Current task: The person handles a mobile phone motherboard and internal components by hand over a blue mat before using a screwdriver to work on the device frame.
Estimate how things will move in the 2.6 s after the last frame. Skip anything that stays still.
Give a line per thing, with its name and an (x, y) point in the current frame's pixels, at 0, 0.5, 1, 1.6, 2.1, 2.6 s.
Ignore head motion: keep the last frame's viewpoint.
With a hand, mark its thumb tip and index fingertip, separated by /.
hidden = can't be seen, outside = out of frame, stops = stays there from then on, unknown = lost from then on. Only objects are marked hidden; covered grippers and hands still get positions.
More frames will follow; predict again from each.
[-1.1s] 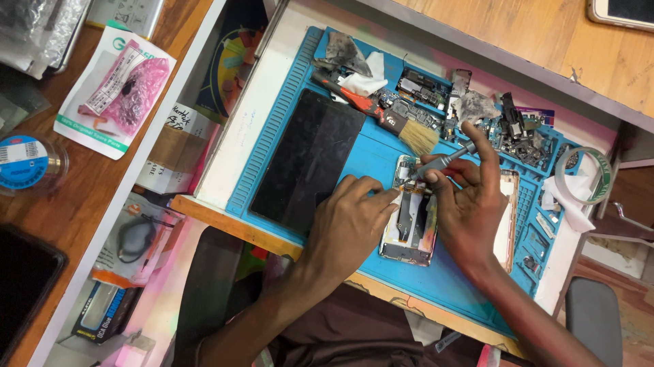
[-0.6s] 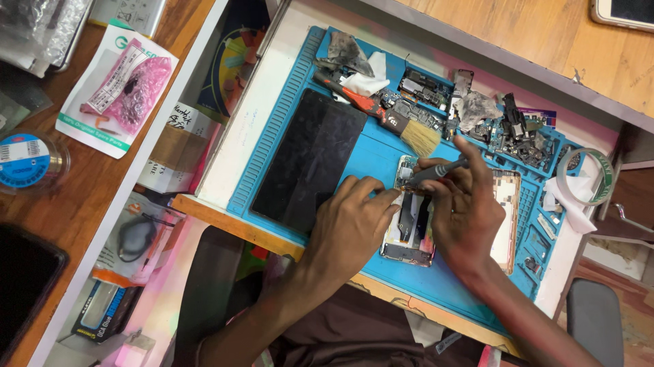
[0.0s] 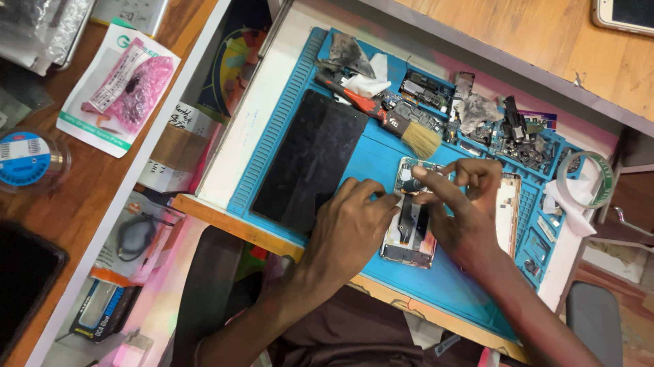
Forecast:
gray precision screwdriver: (415, 183) (412, 186) (420, 182) (429, 176) (417, 181) (519, 145)
right hand: (435, 192)/(421, 168) (430, 192)/(413, 174) (417, 195)/(402, 179) (434, 187)/(431, 155) (435, 180)/(418, 156) (500, 159)/(553, 116)

